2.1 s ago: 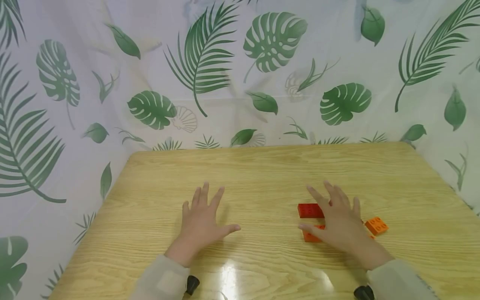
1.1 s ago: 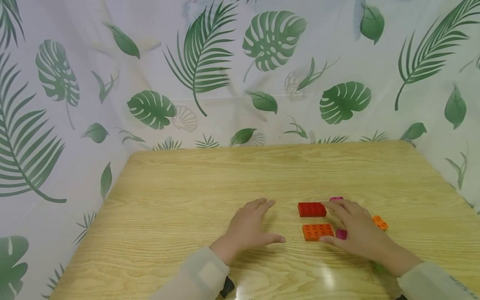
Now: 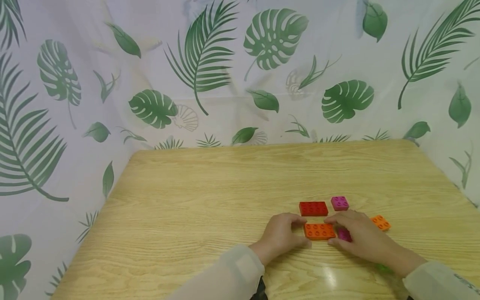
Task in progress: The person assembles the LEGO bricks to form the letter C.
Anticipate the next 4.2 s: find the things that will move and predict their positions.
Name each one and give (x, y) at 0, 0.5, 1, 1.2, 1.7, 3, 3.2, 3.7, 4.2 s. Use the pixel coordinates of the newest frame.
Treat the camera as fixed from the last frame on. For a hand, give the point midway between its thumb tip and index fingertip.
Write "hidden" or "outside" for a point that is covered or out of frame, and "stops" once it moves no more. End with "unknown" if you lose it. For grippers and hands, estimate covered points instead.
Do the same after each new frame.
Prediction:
long orange 2x4 brick: (319, 231) (317, 231) (298, 230) (288, 230) (271, 230) (267, 233) stops
left hand: (311, 225) (309, 223) (291, 223) (282, 223) (267, 224) (263, 226) stops
right hand: (326, 225) (323, 224) (304, 223) (296, 223) (281, 224) (277, 226) (280, 224) (303, 221) (333, 225)

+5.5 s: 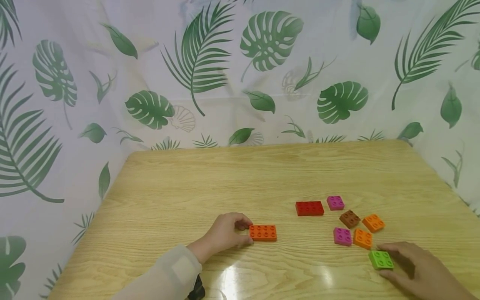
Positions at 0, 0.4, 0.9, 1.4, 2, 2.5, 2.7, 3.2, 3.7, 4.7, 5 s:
lime green square brick: (381, 260) (383, 256) (352, 239) (309, 235) (280, 230) (276, 228) stops
right hand: (373, 252) (374, 248) (350, 233) (309, 228) (282, 224) (279, 223) (279, 223) (280, 224) (286, 221) (334, 228) (349, 231)

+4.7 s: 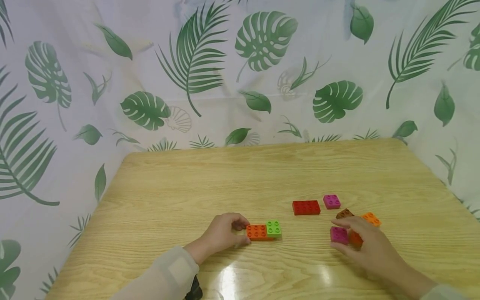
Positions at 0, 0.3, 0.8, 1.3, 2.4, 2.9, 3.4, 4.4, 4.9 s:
orange square brick: (356, 238) (356, 238) (359, 236) (360, 236) (294, 220) (263, 222) (249, 226) (245, 227) (245, 227)
right hand: (330, 227) (345, 230) (354, 229) (356, 230) (297, 216) (268, 218) (256, 221) stops

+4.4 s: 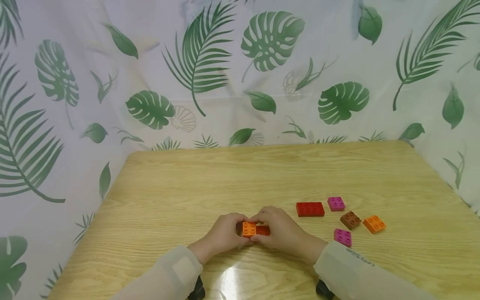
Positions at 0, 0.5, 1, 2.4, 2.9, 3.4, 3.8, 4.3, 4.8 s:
magenta square brick: (343, 238) (343, 238) (343, 238) (343, 238) (343, 238) (343, 238) (332, 230) (292, 221) (261, 222)
right hand: (256, 224) (257, 224) (256, 223) (313, 223) (338, 228) (342, 231) (332, 225) (296, 216) (268, 216)

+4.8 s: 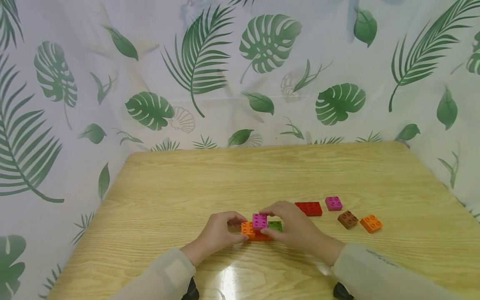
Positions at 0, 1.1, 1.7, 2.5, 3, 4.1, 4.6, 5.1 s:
magenta square brick: (259, 221) (247, 225) stops
right hand: (266, 216) (254, 220) (255, 220) (256, 221) (258, 218) (331, 210) (354, 210) (361, 215)

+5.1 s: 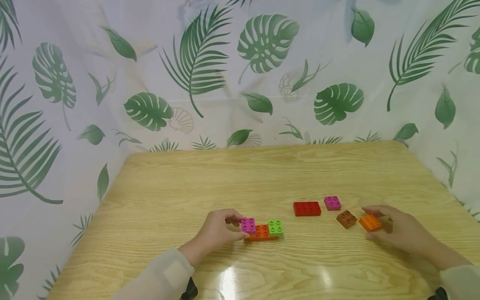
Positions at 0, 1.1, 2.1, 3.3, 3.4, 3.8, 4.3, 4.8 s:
orange square brick: (370, 223) (341, 205) (259, 217) (248, 221) stops
right hand: (360, 214) (337, 201) (262, 213) (253, 217) (253, 218) (254, 217) (254, 217) (264, 215)

